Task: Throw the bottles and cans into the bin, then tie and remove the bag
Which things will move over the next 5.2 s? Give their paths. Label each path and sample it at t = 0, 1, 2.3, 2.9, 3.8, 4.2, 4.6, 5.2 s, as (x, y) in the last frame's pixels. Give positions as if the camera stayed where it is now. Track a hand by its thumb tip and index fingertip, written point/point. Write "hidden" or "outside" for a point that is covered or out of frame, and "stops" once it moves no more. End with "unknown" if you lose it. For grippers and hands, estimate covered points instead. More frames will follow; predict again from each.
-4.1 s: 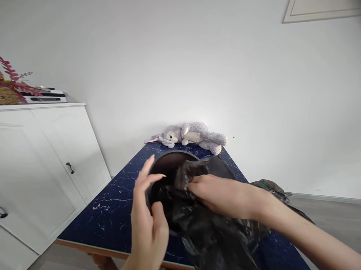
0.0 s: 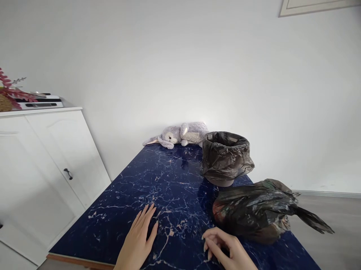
black plastic bag: (257, 211) (257, 211) (257, 211) (222, 208) (193, 213) (189, 206) (191, 204) (193, 207)
left hand: (156, 226)/(156, 207) (155, 224)/(157, 210) (155, 223)/(157, 211) (155, 222)/(156, 210) (189, 206)/(199, 193) (162, 173)/(168, 171) (183, 210)/(186, 201) (172, 194)/(173, 197)
right hand: (207, 240)/(202, 242) (209, 236)/(204, 239) (277, 231)/(271, 219) (247, 215)/(244, 194) (209, 222)/(204, 212) (225, 217)/(223, 203) (212, 211)/(209, 201) (211, 196)/(217, 206)

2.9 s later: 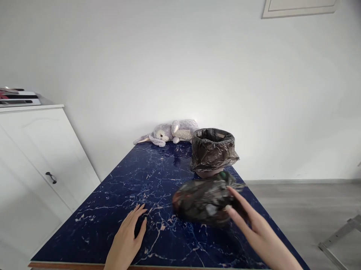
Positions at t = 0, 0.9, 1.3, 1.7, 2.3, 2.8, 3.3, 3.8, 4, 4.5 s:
black plastic bag: (208, 201) (180, 208) (177, 202) (178, 200) (179, 202) (173, 208) (173, 217) (172, 211) (173, 212) (182, 208)
water bottle with teal cap: hidden hidden hidden hidden hidden hidden (178, 231) (178, 231) (178, 231) (193, 235)
left hand: (146, 221)/(147, 209) (178, 202)/(188, 189) (151, 172)/(158, 170) (172, 206)/(174, 197) (161, 192)/(162, 195) (128, 195)/(125, 186) (164, 243)/(173, 236) (157, 240)/(166, 246) (153, 235)/(174, 221) (185, 233)/(203, 225)
right hand: (230, 206)/(229, 187) (197, 216)/(193, 207) (210, 210)/(209, 197) (199, 205)/(196, 196) (197, 191)/(203, 199) (216, 193)/(218, 200) (219, 217)/(220, 211) (192, 246)/(191, 220) (197, 240)/(191, 222) (208, 218)/(206, 204)

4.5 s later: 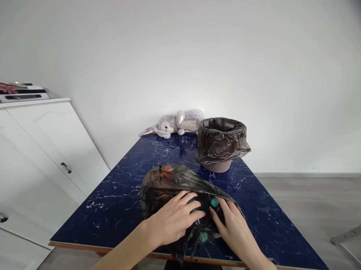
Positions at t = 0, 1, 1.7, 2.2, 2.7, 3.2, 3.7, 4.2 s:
black plastic bag: (186, 199) (189, 213) (190, 213) (192, 212) (192, 213) (191, 212) (190, 212) (194, 207)
water bottle with teal cap: (197, 225) (112, 168) stops
water bottle with teal cap: (208, 195) (208, 195) (208, 195) (206, 194) (123, 176) (94, 180) stops
left hand: (190, 223)/(208, 216) (114, 159)/(106, 156) (153, 197)/(160, 203) (213, 200)/(215, 195) (108, 157)/(120, 154) (89, 160)/(89, 162) (97, 178)/(75, 172) (191, 208)/(193, 193)
right hand: (213, 209)/(211, 195) (220, 215)/(223, 194) (219, 216)/(221, 196) (220, 213)/(221, 196) (221, 214)/(223, 209) (222, 217)/(223, 208) (223, 216)/(223, 198) (220, 214)/(224, 207)

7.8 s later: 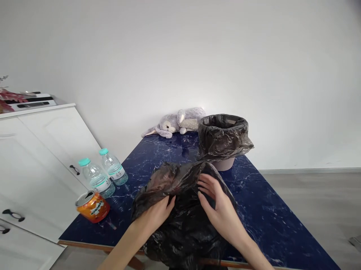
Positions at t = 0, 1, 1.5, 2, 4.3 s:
black plastic bag: (185, 210) (190, 209) (192, 212) (191, 215) (210, 217)
orange soda can: hidden (145, 217) (127, 185) hidden (123, 183)
left hand: (179, 200)/(179, 196) (141, 220)/(145, 186) (121, 189)/(131, 181) unknown
right hand: (201, 192)/(201, 174) (193, 195)/(189, 182) (206, 199)/(199, 184) (206, 205)/(199, 187) unknown

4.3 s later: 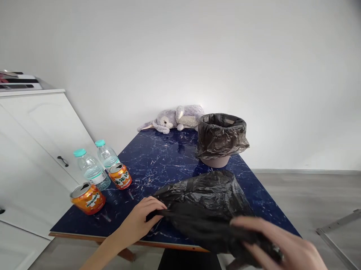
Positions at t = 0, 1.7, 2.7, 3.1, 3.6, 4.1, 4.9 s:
black plastic bag: (206, 210) (204, 207) (206, 207) (204, 210) (206, 199) (206, 200) (229, 187)

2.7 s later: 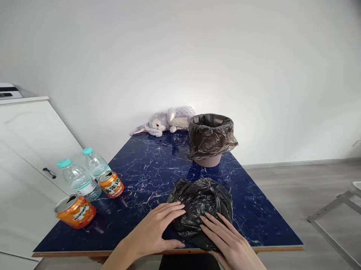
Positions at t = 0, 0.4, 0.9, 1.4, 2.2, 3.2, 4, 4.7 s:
black plastic bag: (200, 208) (199, 212) (201, 200) (200, 202) (223, 186) stops
left hand: (183, 248)/(188, 212) (182, 206)/(179, 209) (178, 189)/(176, 185) (150, 206)/(151, 204) (143, 209)/(146, 209) (135, 219)/(135, 220) (142, 224)/(141, 226) (143, 223)/(142, 223)
right hand: (210, 245)/(196, 229) (218, 205)/(212, 201) (187, 217)/(189, 195) (178, 233)/(179, 205) (210, 214)/(205, 215) (211, 217)/(213, 221) (215, 217)/(218, 225) (217, 218)/(219, 224)

